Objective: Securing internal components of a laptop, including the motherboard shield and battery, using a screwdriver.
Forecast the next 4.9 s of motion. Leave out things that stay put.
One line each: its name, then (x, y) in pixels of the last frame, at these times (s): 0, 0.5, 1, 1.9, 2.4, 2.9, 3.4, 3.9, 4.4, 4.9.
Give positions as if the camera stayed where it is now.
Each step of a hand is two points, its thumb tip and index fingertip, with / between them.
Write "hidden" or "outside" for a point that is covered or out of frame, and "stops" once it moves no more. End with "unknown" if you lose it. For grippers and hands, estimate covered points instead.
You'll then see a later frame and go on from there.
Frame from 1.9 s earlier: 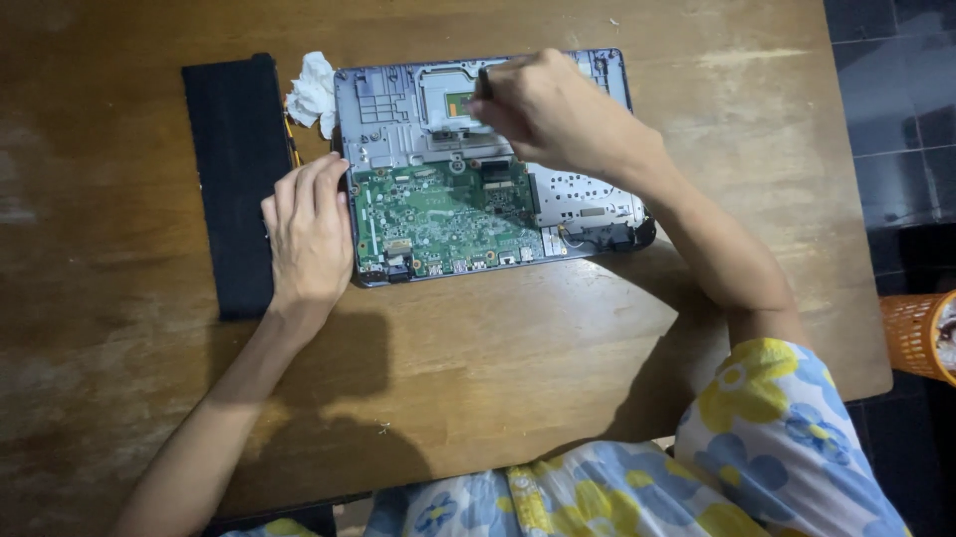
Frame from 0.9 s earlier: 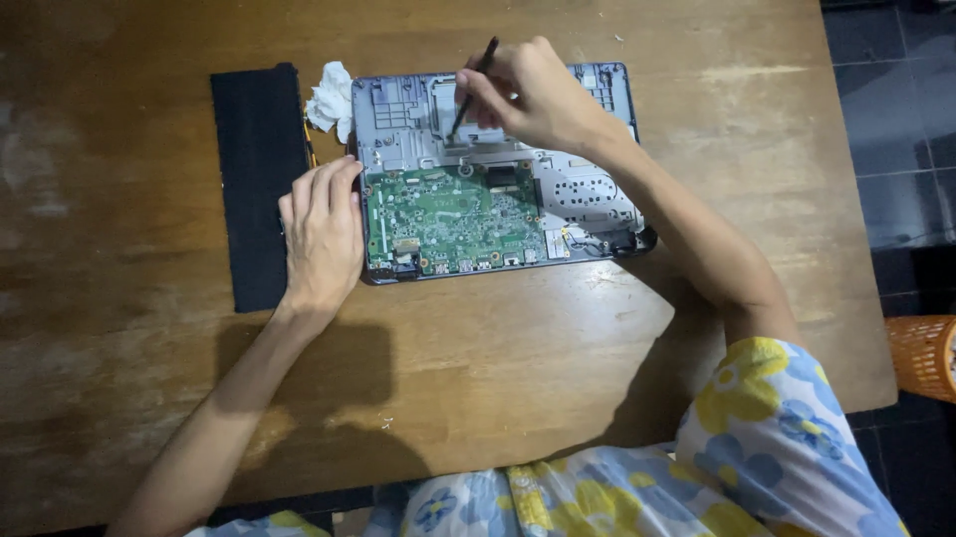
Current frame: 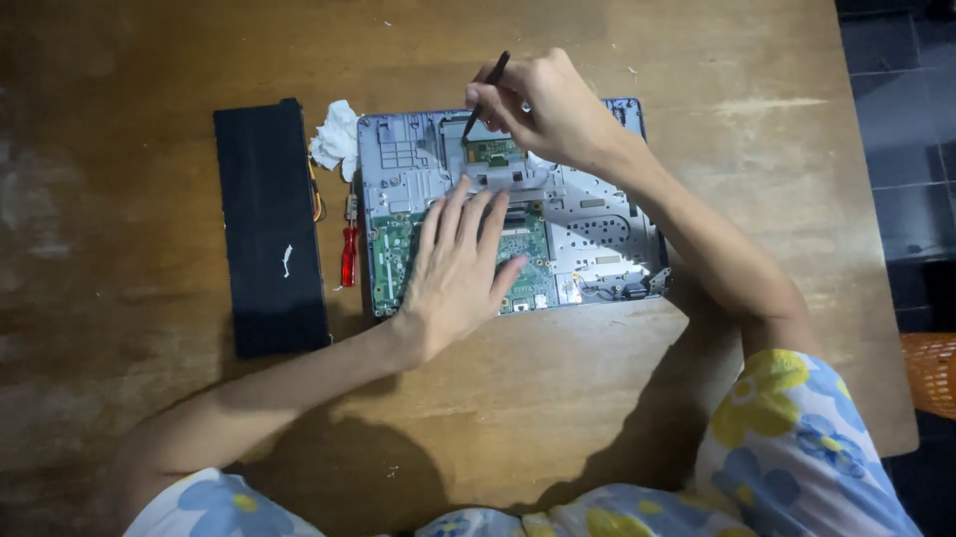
thin black brush: (484, 97) (493, 87) (516, 58) (555, 94) (563, 93) (575, 82) (586, 67) (591, 64) (601, 70) (589, 95)
right hand: (466, 92)/(478, 115) (475, 90)/(469, 109) (499, 66)/(530, 89) (539, 92)/(550, 117) (552, 85)/(562, 108) (563, 74)/(570, 97) (572, 61)/(581, 86) (581, 57)/(585, 80) (592, 59)/(592, 87) (571, 93)/(593, 123)

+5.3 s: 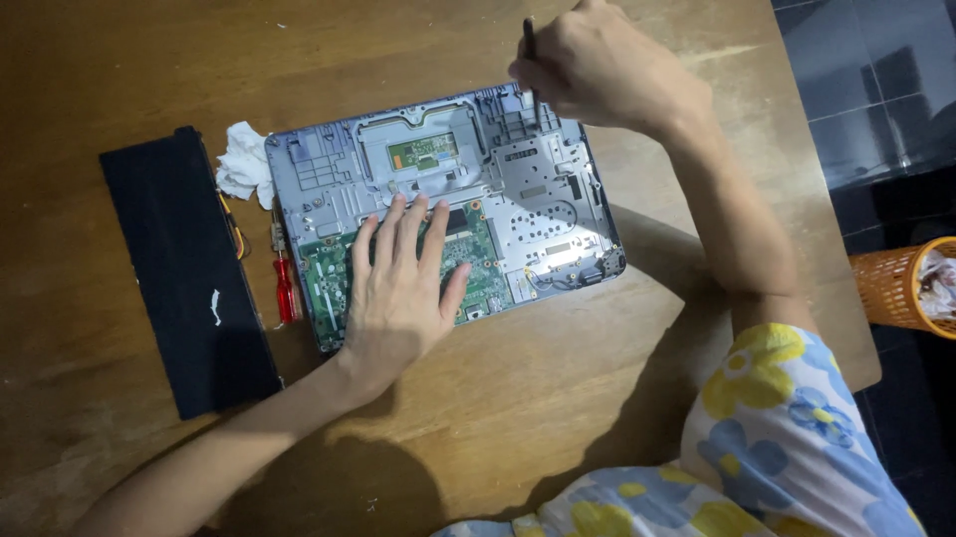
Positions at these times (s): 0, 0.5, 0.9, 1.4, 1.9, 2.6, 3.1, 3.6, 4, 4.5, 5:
thin black brush: (533, 70) (534, 50) (576, 61) (579, 55) (568, 44) (584, 41) (594, 51) (598, 48) (602, 84) (589, 72) (565, 80)
left hand: (470, 263)/(443, 203) (470, 264)/(443, 204) (493, 247)/(463, 179) (583, 228)/(564, 160) (581, 227)/(566, 157) (581, 227)/(562, 164) (581, 225)/(562, 159) (588, 246)/(584, 173) (579, 300)/(598, 255) stops
right hand: (517, 61)/(567, 89) (519, 51)/(552, 82) (563, 60)/(570, 90) (565, 48)/(577, 79) (558, 39)/(559, 62) (575, 27)/(579, 63) (578, 28)/(587, 64) (581, 35)/(588, 78) (587, 73)/(594, 103) (584, 65)/(581, 98) (552, 74)/(578, 106)

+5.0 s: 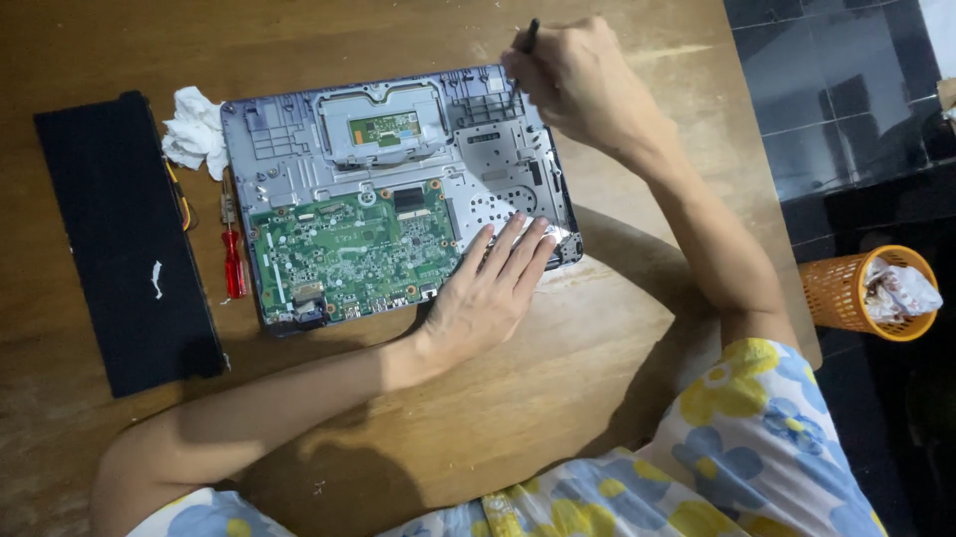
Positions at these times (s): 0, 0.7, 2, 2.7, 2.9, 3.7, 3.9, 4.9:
thin black brush: (523, 61) (512, 49) (478, 87) (503, 45) (485, 80) (513, 50) (517, 65) (541, 83)
right hand: (510, 54)/(535, 88) (495, 43)/(527, 78) (466, 80)/(481, 105) (489, 50)/(524, 81) (476, 72)/(491, 95) (495, 62)/(537, 87) (501, 60)/(532, 97) (526, 68)/(542, 112)

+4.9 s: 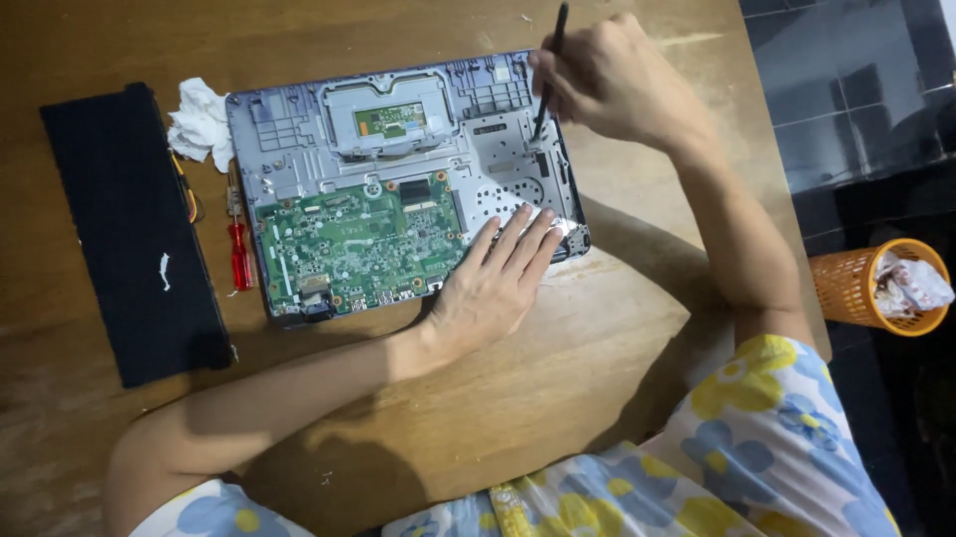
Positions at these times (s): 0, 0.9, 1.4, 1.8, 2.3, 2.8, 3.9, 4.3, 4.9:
thin black brush: (550, 72) (565, 84) (567, 65) (567, 82) (570, 82) (561, 87) (439, 124) (421, 154) (480, 142)
left hand: (535, 275)/(558, 228) (536, 278)/(559, 229) (534, 277)/(558, 230) (537, 276)/(561, 229) (535, 275)/(559, 229) (534, 276)/(560, 230) (538, 277)/(557, 229) (538, 276)/(556, 230) (534, 266)/(571, 257)
right hand: (534, 56)/(550, 101) (554, 64)/(578, 106) (552, 53)/(580, 95) (555, 68)/(593, 107) (556, 64)/(590, 108) (546, 79)/(574, 118) (419, 137)/(458, 159) (405, 155)/(404, 165) (456, 137)/(480, 166)

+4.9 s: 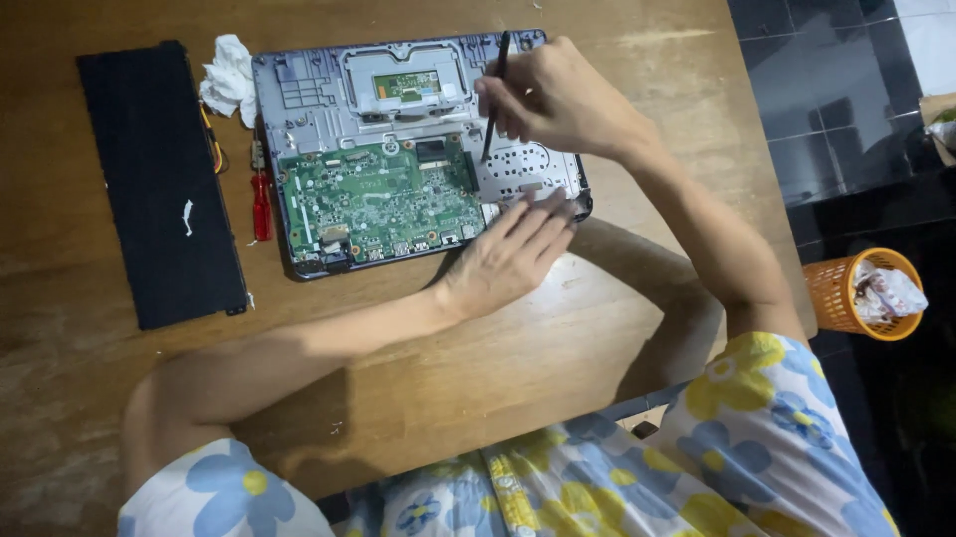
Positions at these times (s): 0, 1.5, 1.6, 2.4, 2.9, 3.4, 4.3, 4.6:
thin black brush: (496, 95) (531, 109) (523, 126) (524, 128) (536, 130) (547, 105) (580, 102) (577, 111)
right hand: (475, 88)/(495, 121) (521, 104)/(530, 126) (506, 125)/(510, 151) (508, 130)/(507, 150) (517, 133)/(543, 164) (526, 124)/(552, 146) (554, 103)/(587, 143) (557, 112)/(580, 148)

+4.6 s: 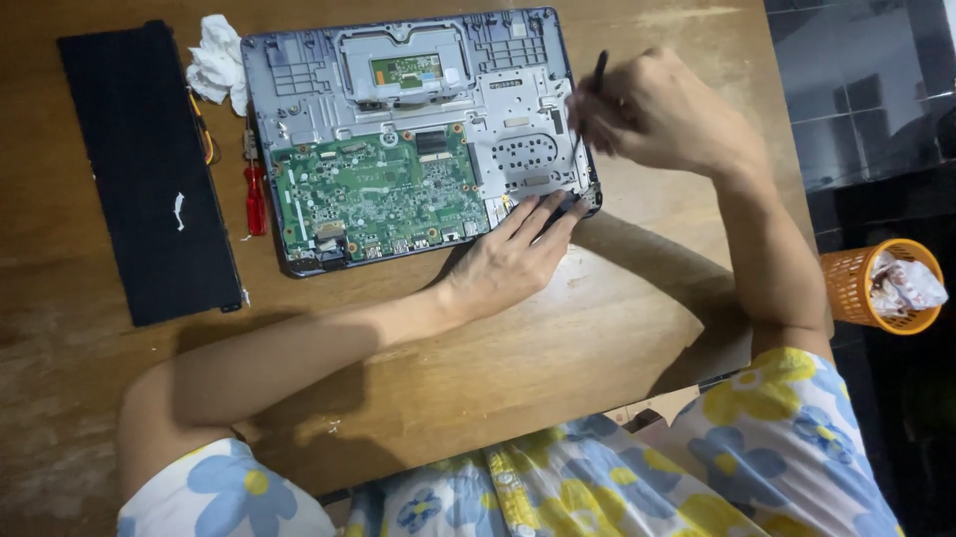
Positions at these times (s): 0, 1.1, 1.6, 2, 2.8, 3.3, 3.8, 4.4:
thin black brush: (589, 100) (597, 74) (570, 94) (499, 95) (484, 59) (429, 62) (426, 44) (394, 28)
right hand: (567, 102)/(591, 140) (590, 64)/(595, 102) (558, 99)/(556, 122) (487, 92)/(488, 103) (459, 53)/(455, 82) (418, 59)/(420, 83) (418, 49)/(414, 67) (381, 17)/(383, 46)

